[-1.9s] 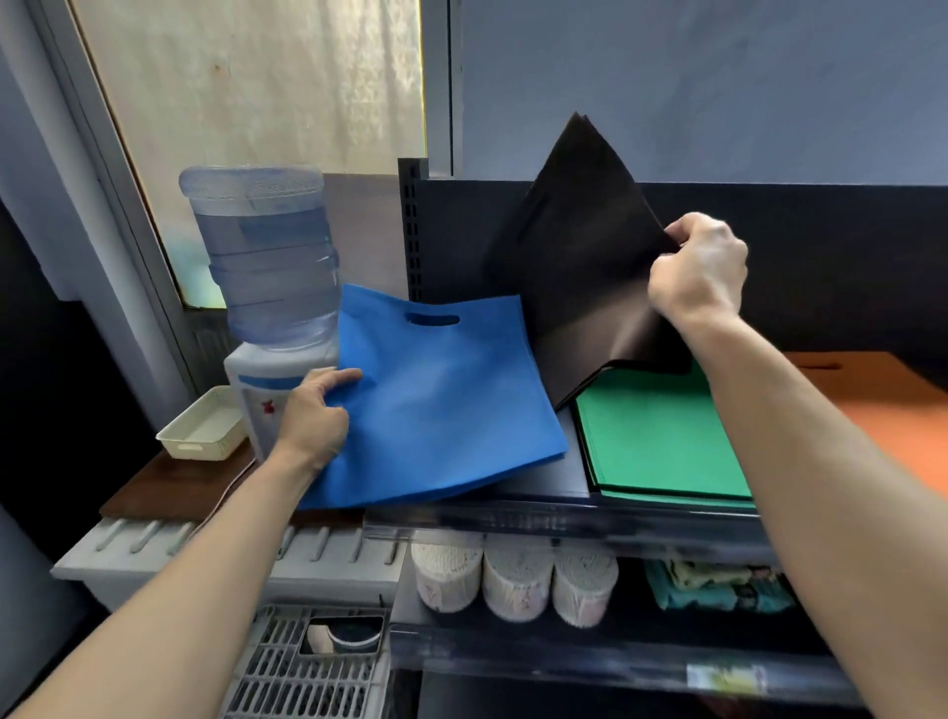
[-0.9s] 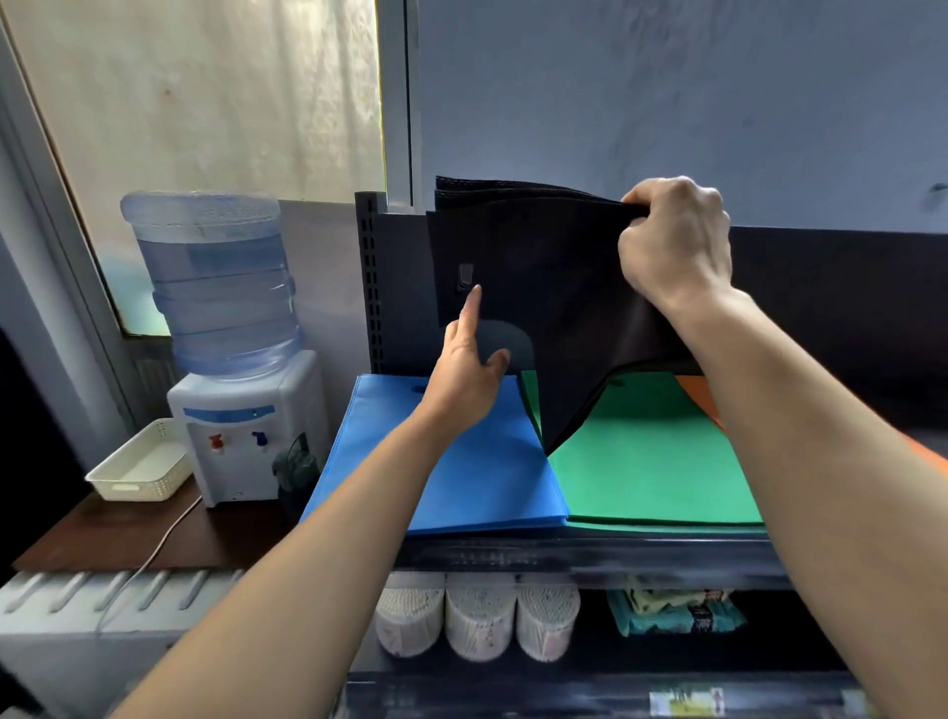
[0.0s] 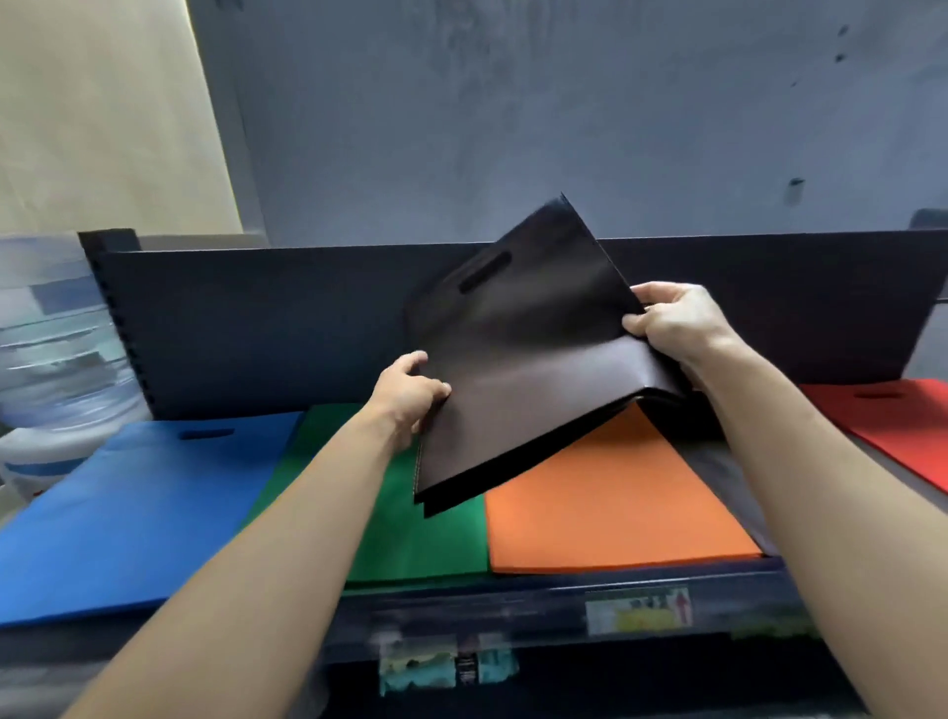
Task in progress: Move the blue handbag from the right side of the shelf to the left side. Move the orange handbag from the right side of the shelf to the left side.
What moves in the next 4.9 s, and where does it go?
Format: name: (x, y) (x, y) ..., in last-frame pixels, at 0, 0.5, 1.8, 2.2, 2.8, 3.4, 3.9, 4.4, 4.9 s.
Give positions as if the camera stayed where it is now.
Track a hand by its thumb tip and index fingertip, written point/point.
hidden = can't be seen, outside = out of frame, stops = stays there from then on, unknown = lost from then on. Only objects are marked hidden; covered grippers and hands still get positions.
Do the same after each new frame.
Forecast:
dark brown handbag bunch: (533, 356) (712, 408) (852, 474) stops
left hand: (449, 391)/(434, 356) (608, 385)/(619, 347) outside outside unknown
right hand: (627, 327)/(608, 305) (811, 374)/(812, 338) outside outside unknown

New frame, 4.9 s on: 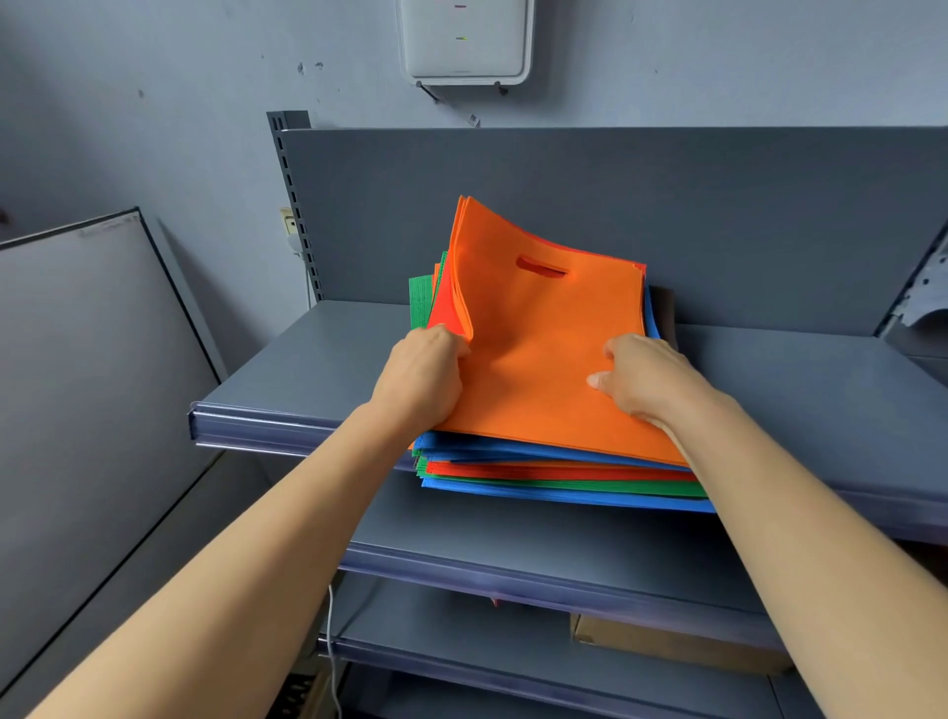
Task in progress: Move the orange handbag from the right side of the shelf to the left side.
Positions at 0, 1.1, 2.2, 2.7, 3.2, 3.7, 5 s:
orange handbag: (539, 344) (536, 349) (381, 318) outside hidden hidden hidden
left hand: (442, 359)/(467, 347) (445, 349)/(460, 345) (214, 351)/(238, 275) unknown
right hand: (589, 374)/(608, 361) (591, 373)/(607, 365) (487, 304)/(477, 247) (33, 474)/outside unknown

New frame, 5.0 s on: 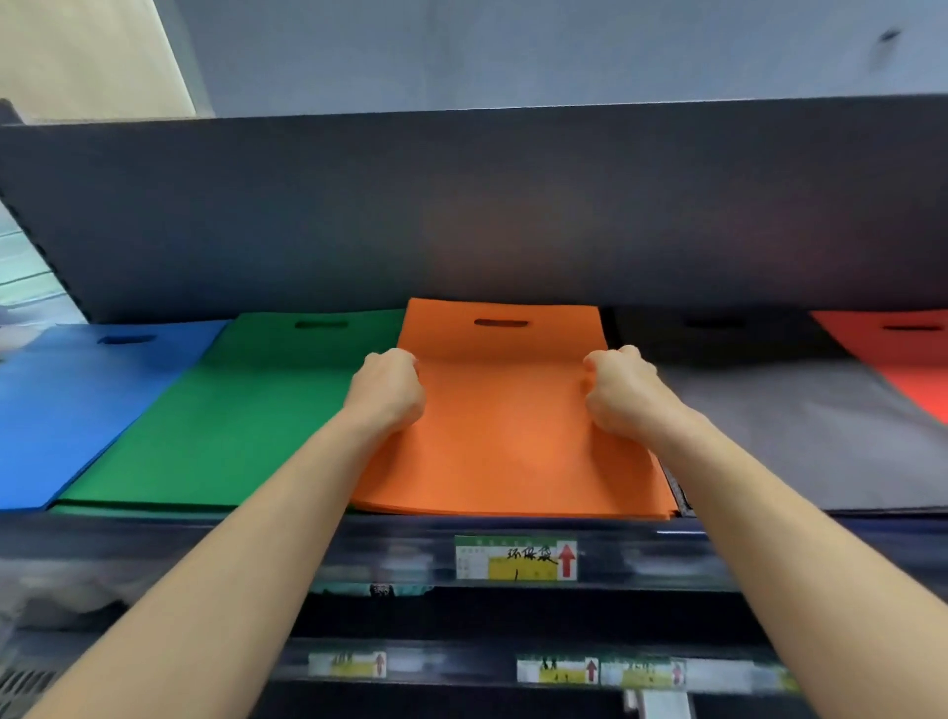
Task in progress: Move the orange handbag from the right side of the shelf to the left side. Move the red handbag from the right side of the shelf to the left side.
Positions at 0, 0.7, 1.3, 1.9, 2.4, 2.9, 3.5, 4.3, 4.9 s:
orange handbag: (507, 408) (463, 393) stops
left hand: (392, 390)/(409, 381) outside unknown
right hand: (609, 390)/(591, 372) outside unknown

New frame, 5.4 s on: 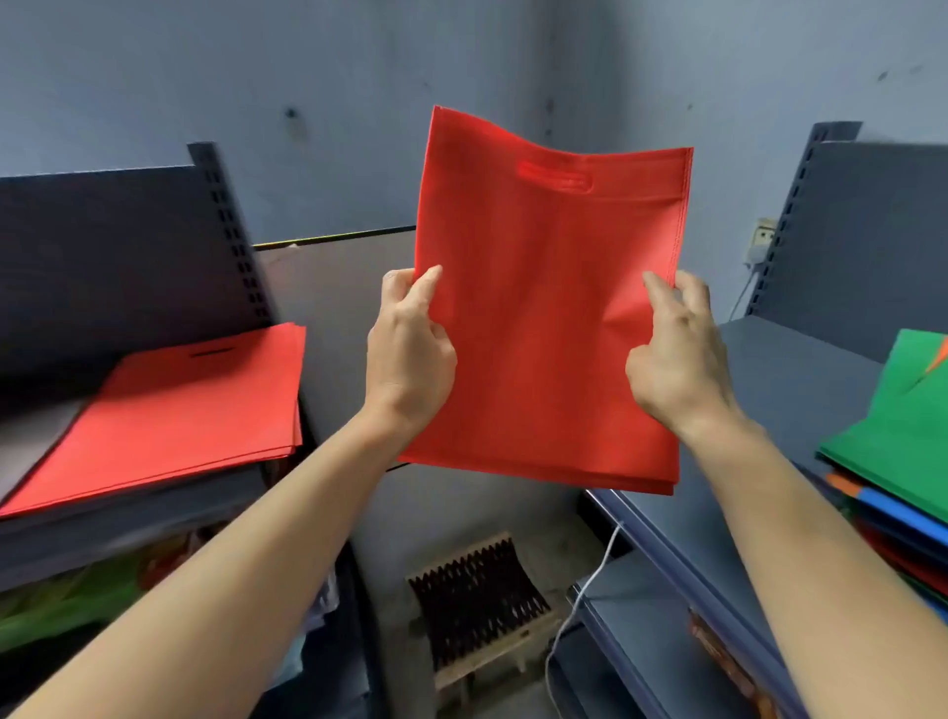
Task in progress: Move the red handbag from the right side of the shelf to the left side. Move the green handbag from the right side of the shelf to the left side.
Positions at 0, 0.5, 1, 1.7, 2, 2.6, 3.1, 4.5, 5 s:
red handbag bunch: (545, 311) (206, 330) (111, 389) (92, 403) stops
green handbag bunch: (904, 437) (904, 437) (904, 437) (904, 437) (904, 437) (904, 437) (904, 437) outside outside
left hand: (415, 323)/(432, 260) (85, 360)/(95, 297) (28, 398)/(49, 355) (156, 339)/(177, 307) (367, 300)/(392, 264) outside outside (934, 442)/outside (818, 394)/(839, 391)
right hand: (658, 347)/(652, 269) (359, 337)/(343, 265) (244, 359)/(246, 329) (268, 328)/(270, 305) (451, 312)/(453, 283) outside outside outside outside

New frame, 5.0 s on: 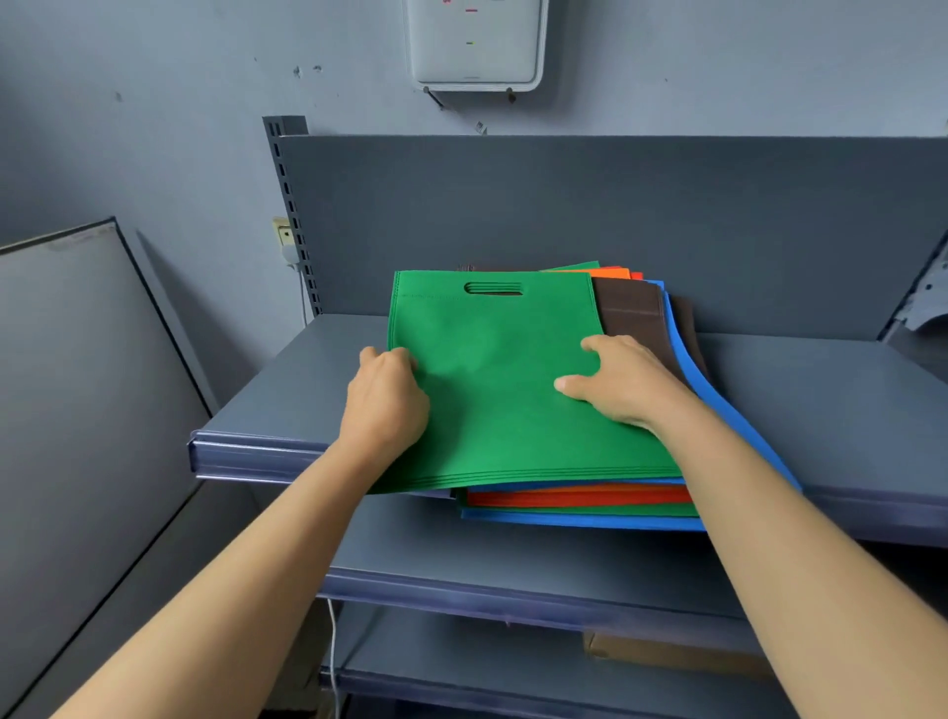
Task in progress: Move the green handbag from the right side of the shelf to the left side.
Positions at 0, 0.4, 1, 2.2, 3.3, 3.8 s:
green handbag bunch: (501, 379) (483, 359) (225, 379) hidden hidden hidden
left hand: (391, 387)/(405, 371) (345, 360)/(366, 310) outside unknown
right hand: (556, 377)/(587, 330) (583, 343)/(574, 298) (376, 391)/(322, 312) unknown

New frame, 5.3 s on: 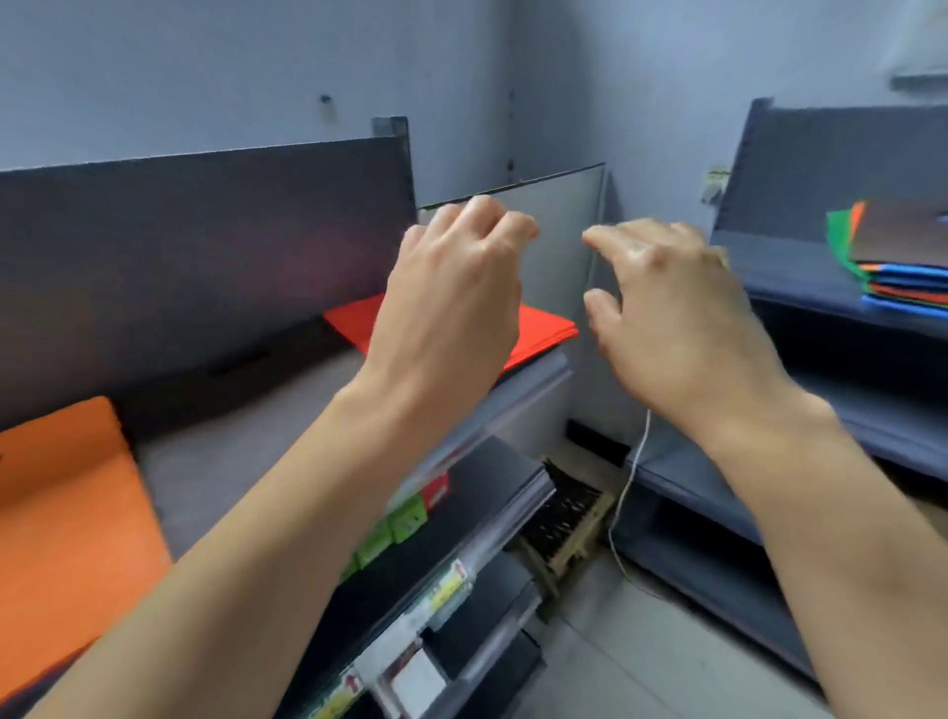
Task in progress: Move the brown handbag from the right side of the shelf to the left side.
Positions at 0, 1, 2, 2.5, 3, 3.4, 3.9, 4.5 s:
brown handbag bunch: (904, 234) (904, 234) (904, 234) outside outside (920, 251) (863, 183) (720, 185)
left hand: (489, 265)/(518, 238) (935, 191)/outside (885, 248)/(865, 250) (886, 243)/(900, 238) (886, 241)/(895, 243) (839, 240)/(843, 239) (784, 190)/(799, 162) (669, 210)/(665, 176)
right hand: (598, 277)/(589, 240) outside outside outside outside outside (940, 201)/(921, 177) (772, 194)/(749, 171)

